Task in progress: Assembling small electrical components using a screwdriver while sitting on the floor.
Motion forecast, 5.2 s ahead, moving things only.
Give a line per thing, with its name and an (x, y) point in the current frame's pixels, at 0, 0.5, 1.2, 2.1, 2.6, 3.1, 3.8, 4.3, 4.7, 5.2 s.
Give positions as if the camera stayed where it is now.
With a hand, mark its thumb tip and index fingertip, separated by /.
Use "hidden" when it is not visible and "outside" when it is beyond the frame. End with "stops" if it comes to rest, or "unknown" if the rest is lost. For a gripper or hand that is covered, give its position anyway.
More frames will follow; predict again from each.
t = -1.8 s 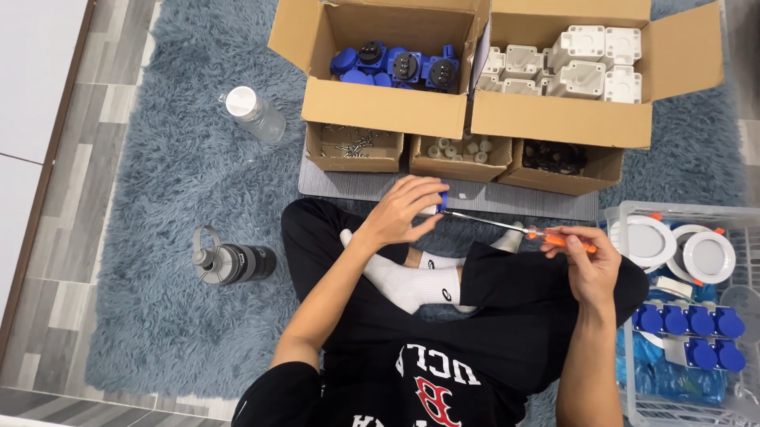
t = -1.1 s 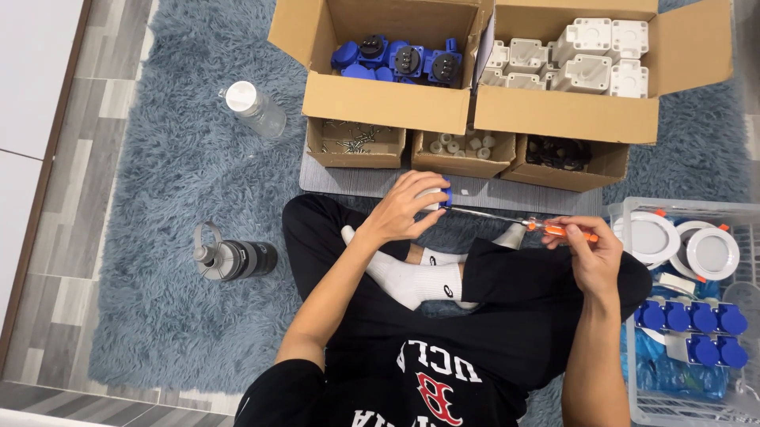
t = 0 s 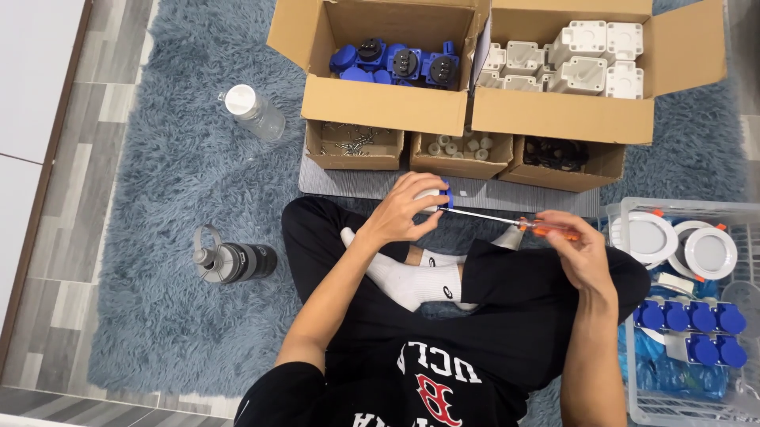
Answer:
orange-handled screwdriver: (520, 223) (520, 221) (517, 222) (520, 221) (522, 224) (531, 229) (493, 247) (455, 250) (439, 275) (434, 277)
left hand: (443, 210)/(447, 201) (437, 209)/(447, 201) (435, 209)/(446, 200) (437, 207)/(447, 199) (440, 205)/(447, 199) (450, 206)/(458, 200) (389, 165)/(389, 167) (418, 183)/(416, 180) (447, 220)/(468, 188) (449, 221)/(464, 201)
right hand: (547, 232)/(547, 218) (547, 231)/(550, 220) (545, 227)/(541, 217) (539, 232)/(546, 220) (554, 226)/(548, 219) (569, 234)/(561, 226) (504, 252)/(504, 246) (466, 263)/(461, 255) (442, 296)/(437, 289) (430, 308)/(425, 291)

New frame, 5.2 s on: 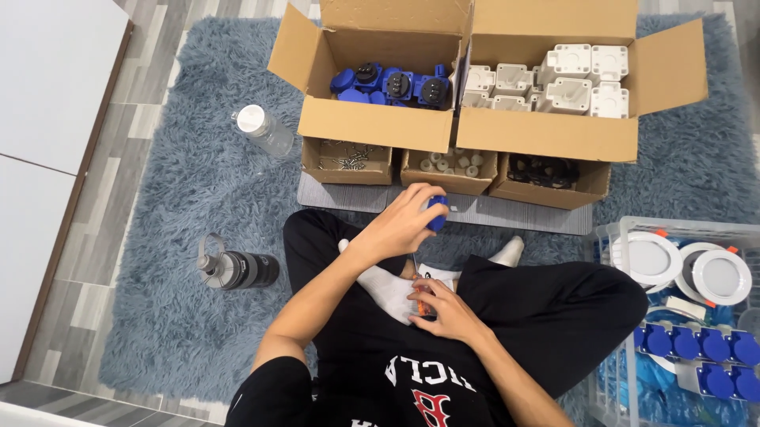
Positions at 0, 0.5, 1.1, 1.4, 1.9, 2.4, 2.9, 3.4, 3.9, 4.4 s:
orange-handled screwdriver: (419, 288) (422, 281) (421, 285) (421, 285) (421, 285) (421, 285) (421, 285) (424, 273) (427, 262) (511, 263)
blue socket with flip lid: (437, 212) (420, 205) (401, 252) (400, 265) (384, 264) (338, 236) (372, 246) (459, 263) (490, 254) (411, 213)
left hand: (430, 233)/(443, 214) (424, 225)/(434, 198) (414, 274)/(412, 249) (409, 287)/(405, 262) (396, 287)/(389, 265) (361, 255)/(339, 234) (382, 271)/(368, 240) (456, 261)/(464, 256) (475, 239)/(496, 245) (391, 202)/(412, 201)
right hand: (414, 319)/(410, 301) (413, 315)/(414, 298) (434, 282)/(432, 275) (425, 258)/(418, 246) (401, 252)/(395, 251) (526, 206)/(519, 193) (585, 176)/(587, 160) (439, 286)/(434, 269) (444, 292)/(446, 293) (531, 285)/(523, 265)

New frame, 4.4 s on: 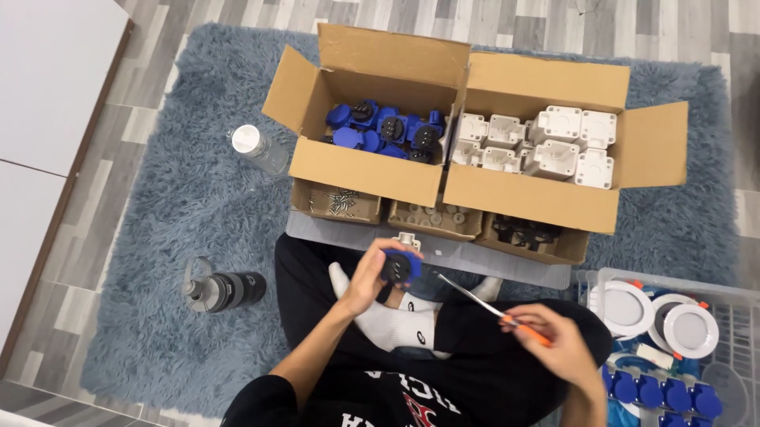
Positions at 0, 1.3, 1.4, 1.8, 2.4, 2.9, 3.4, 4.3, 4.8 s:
orange-handled screwdriver: (499, 313) (457, 295) (453, 295) (448, 293) (443, 291) (446, 293) (447, 297) (451, 303) (448, 297)
blue socket with flip lid: (400, 267) (373, 260) (373, 258) (373, 254) (366, 253) (373, 253) (375, 255) (381, 264) (375, 254)
left hand: (382, 252)/(403, 250) (391, 261)/(387, 248) (389, 260)/(387, 247) (388, 255)/(389, 245) (384, 254)/(383, 240) (388, 257)/(387, 243) (391, 258)/(391, 245) (391, 269)/(394, 255) (386, 262)/(388, 243)
right hand: (517, 336)/(511, 314) (477, 311)/(475, 298) (475, 309)/(469, 299) (468, 306)/(461, 296) (459, 308)/(458, 293) (461, 309)/(464, 294) (459, 312)/(460, 299) (479, 313)/(466, 307) (465, 323)/(469, 300)

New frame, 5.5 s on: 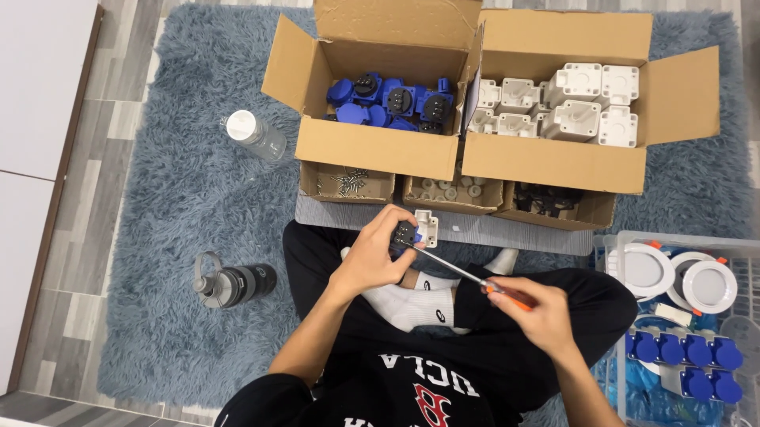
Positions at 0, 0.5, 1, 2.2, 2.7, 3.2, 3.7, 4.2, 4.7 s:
orange-handled screwdriver: (476, 280) (465, 283) (466, 277) (457, 280) (447, 289) (421, 298) (419, 312) stops
blue socket with flip lid: (404, 237) (401, 235) (399, 237) (394, 237) (378, 232) (417, 263) (438, 283) (441, 294) (446, 300)
left hand: (414, 242)/(412, 221) (416, 246)/(413, 225) (413, 245)/(412, 224) (411, 239)/(408, 224) (398, 241)/(386, 215) (425, 266)/(434, 253) (434, 264)/(459, 270) (433, 268)/(454, 281) (439, 277)/(450, 303)
right hand: (486, 297)/(485, 277) (481, 304)/(477, 288) (482, 289)/(489, 270) (470, 297)/(471, 282) (457, 304)/(456, 291) (420, 331)/(419, 298) (434, 301)/(454, 258) (430, 314)/(447, 273) (488, 289)/(463, 289)

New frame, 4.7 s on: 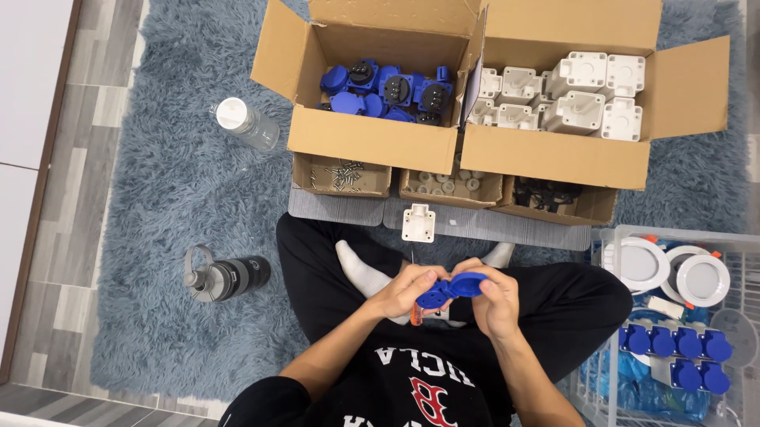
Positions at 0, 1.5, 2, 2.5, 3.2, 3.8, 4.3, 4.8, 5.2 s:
blue socket with flip lid: (442, 292) (437, 278) (435, 274) stops
left hand: (435, 269)/(446, 296) (437, 276)/(457, 261) (443, 299)/(444, 252) (443, 292)/(442, 256) (436, 285)/(435, 252) (426, 279)/(435, 244) (432, 295)/(434, 261) (424, 282)/(432, 247) (431, 293)/(433, 266)
right hand: (485, 281)/(459, 281) (427, 296)/(448, 263) (447, 293)/(459, 253) (446, 284)/(450, 258) (443, 291)/(449, 259) (445, 294)/(450, 271) (452, 287)/(451, 257) (445, 292)/(446, 272) (448, 289)/(448, 257)

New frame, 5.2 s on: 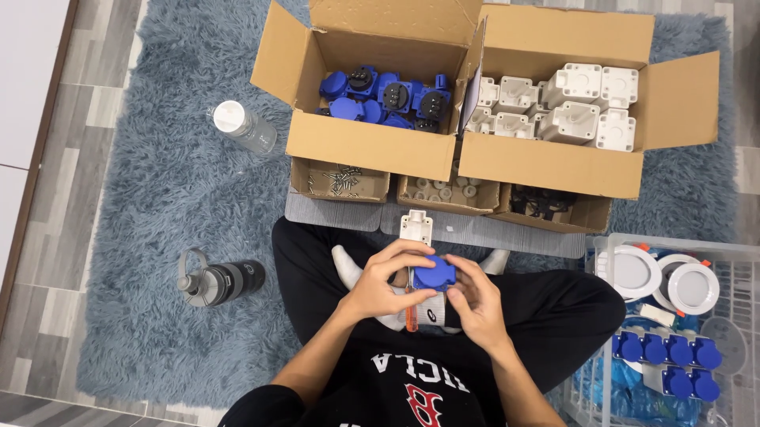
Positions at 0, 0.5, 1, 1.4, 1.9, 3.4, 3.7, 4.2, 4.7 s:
blue socket with flip lid: (433, 274) (429, 276) (412, 202) hidden hidden (327, 78) (327, 78) (327, 78) hidden
left hand: (430, 295)/(432, 268) (429, 280)/(436, 254) (408, 218)/(408, 203) (350, 154)/(340, 141) (417, 255)/(399, 215) (426, 245)/(407, 216) stops
right hand: (446, 291)/(447, 259) (440, 289)/(438, 289) (452, 289)/(453, 279) (458, 284)/(462, 269) (446, 247)/(443, 237) (411, 226)/(403, 222) stops

